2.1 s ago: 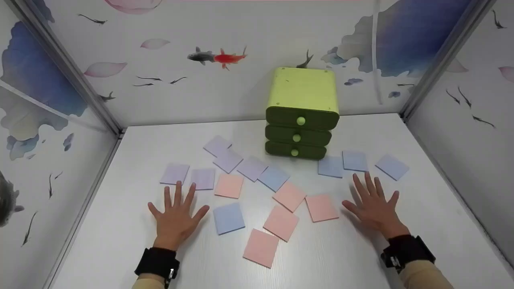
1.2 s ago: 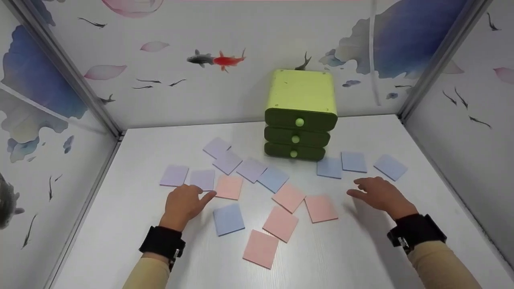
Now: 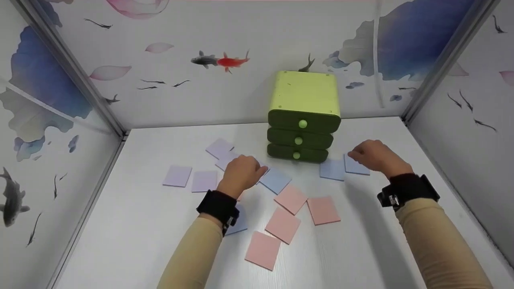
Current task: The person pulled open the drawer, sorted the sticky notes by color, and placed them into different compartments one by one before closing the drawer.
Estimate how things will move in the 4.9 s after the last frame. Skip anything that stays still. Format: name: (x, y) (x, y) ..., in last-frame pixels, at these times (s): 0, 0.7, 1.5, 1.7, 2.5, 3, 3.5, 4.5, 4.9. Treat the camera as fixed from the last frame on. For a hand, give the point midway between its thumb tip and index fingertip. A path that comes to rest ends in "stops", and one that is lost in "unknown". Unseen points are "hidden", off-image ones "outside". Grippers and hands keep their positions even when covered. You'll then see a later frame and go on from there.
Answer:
dark green drawer with round knob: (304, 122) (304, 122) (304, 121) (304, 121) (303, 128) (303, 134) (303, 137) stops
left hand: (266, 174) (303, 141) (307, 132) (305, 130) (306, 141) (305, 151) (303, 156) (300, 161) (295, 169)
right hand: (352, 157) (349, 129) (339, 120) stops

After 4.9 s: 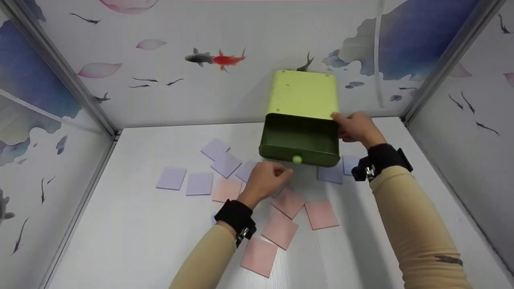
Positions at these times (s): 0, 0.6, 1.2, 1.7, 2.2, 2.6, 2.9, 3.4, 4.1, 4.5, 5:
pink sticky note pad: (226, 190) (226, 190) (226, 190) (230, 192) (233, 193) (232, 192) (231, 192) (231, 187) (233, 166) (238, 153) (247, 138)
left hand: (293, 173) (242, 180) (237, 190) unknown

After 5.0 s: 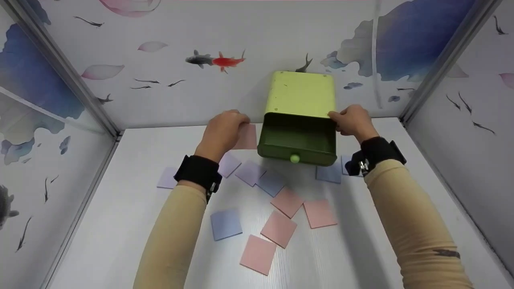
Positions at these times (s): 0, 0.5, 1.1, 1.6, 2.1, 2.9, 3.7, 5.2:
pink sticky note pad: (245, 136) (260, 120) (287, 134) (286, 139) (285, 140) stops
left hand: (249, 127) (265, 110) (291, 127) (288, 134) (289, 134) (287, 135) (242, 129) (285, 198)

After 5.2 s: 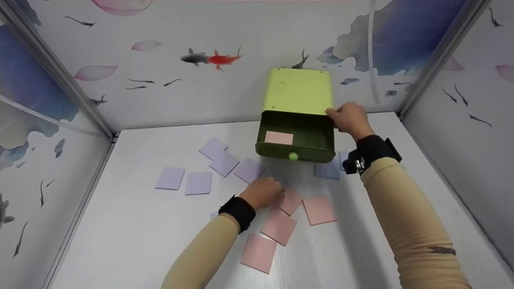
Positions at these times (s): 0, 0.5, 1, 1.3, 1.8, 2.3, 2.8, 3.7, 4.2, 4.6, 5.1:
pink sticky note pad: (289, 201) (289, 201) (292, 203) (292, 204) (291, 204) (289, 205) (286, 204) (276, 194) (252, 189) (235, 172) (222, 151)
left hand: (285, 195) (294, 202) (295, 198) (294, 198) (297, 196) (300, 195) (298, 192) (287, 182) (264, 177) (247, 160) (233, 138)

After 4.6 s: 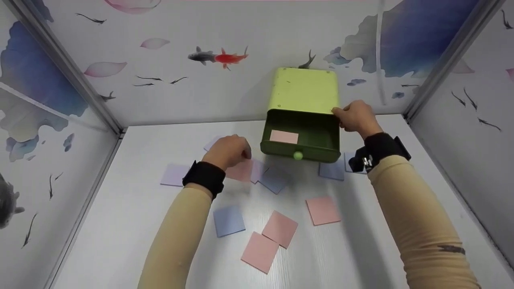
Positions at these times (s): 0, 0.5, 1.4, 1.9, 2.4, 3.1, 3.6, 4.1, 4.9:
pink sticky note pad: (239, 170) (227, 148) (257, 119) (287, 129) (289, 136) (288, 136) (284, 137) stops
left hand: (251, 159) (238, 137) (268, 106) (297, 116) (298, 127) (294, 129) (293, 132) (279, 129) (244, 154)

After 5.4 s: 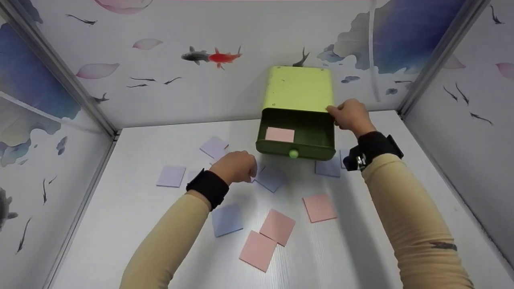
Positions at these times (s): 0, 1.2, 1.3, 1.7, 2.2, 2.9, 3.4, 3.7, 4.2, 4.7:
pink sticky note pad: (277, 227) (281, 231) (281, 231) (282, 230) (279, 231) (277, 223) (275, 218) (266, 201) (252, 174) (251, 146)
left hand: (255, 179) (284, 229) (284, 228) (285, 225) (286, 224) unknown

